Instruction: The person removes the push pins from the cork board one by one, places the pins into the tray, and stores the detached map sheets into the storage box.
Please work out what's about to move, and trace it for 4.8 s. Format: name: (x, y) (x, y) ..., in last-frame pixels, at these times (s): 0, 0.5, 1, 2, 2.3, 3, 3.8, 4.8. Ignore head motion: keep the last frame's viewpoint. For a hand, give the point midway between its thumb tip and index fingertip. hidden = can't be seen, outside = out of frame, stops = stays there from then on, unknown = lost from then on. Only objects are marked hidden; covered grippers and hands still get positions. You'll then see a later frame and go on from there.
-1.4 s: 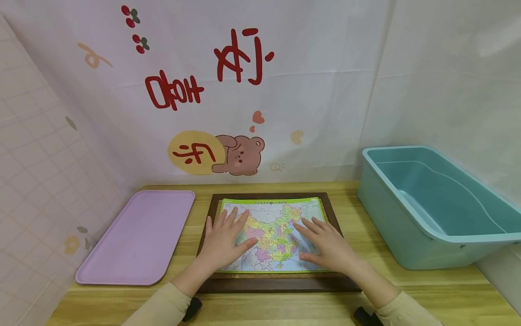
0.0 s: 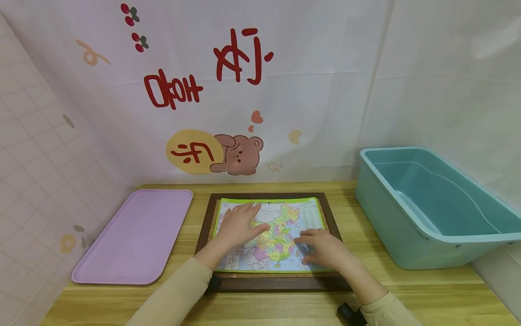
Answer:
left hand: (265, 216) (267, 205) (270, 197) (271, 195) (273, 198) (272, 204) stops

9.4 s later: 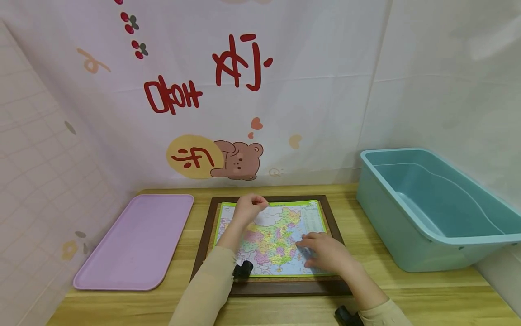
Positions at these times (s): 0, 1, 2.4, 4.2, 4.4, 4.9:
small metal push pin: (268, 204) (247, 198) (198, 194) (167, 214) (167, 216) (166, 222)
left hand: (267, 205) (246, 200) (195, 197) (162, 217) (162, 218) (160, 225)

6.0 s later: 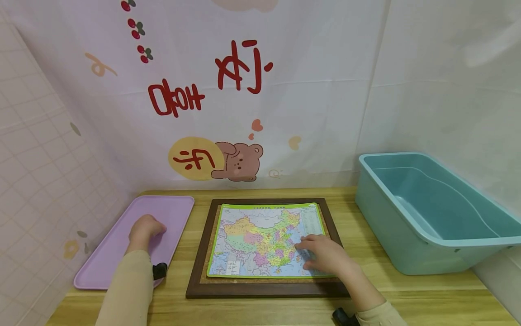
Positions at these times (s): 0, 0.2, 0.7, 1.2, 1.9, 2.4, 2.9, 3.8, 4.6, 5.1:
left hand: (158, 232) (159, 230) (164, 221) (173, 217) (184, 215) (193, 221) (201, 227) (206, 234) stops
right hand: (302, 261) (302, 261) (302, 261) (301, 260) (300, 253) (301, 239) (306, 230) (311, 225) (320, 220) (322, 221)

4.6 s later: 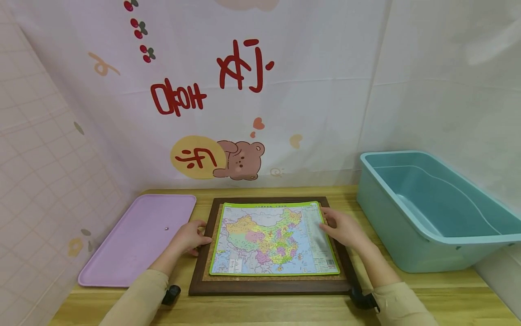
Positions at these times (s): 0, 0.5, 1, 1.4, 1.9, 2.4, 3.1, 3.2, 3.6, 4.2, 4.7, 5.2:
green-bordered map of China: (272, 237) (272, 237) (272, 237) (272, 238) (273, 238) (273, 237) (273, 236) (273, 236) (272, 233) (276, 229) (281, 222) (285, 218)
right hand: (321, 218) (324, 219) (324, 219) (324, 218) (325, 215) (324, 214) (322, 218) (322, 218) (323, 215) (327, 207) (333, 202) (339, 196)

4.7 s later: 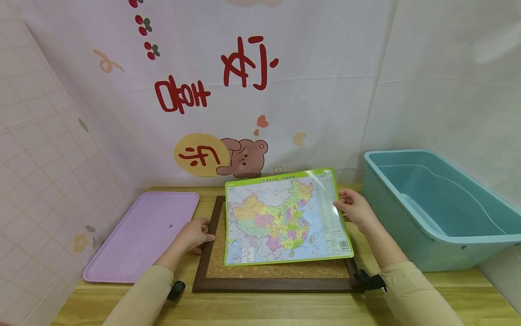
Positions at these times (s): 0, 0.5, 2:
green-bordered map of China: (285, 219) (289, 215) (332, 187)
right hand: (336, 200) (343, 194) (402, 163)

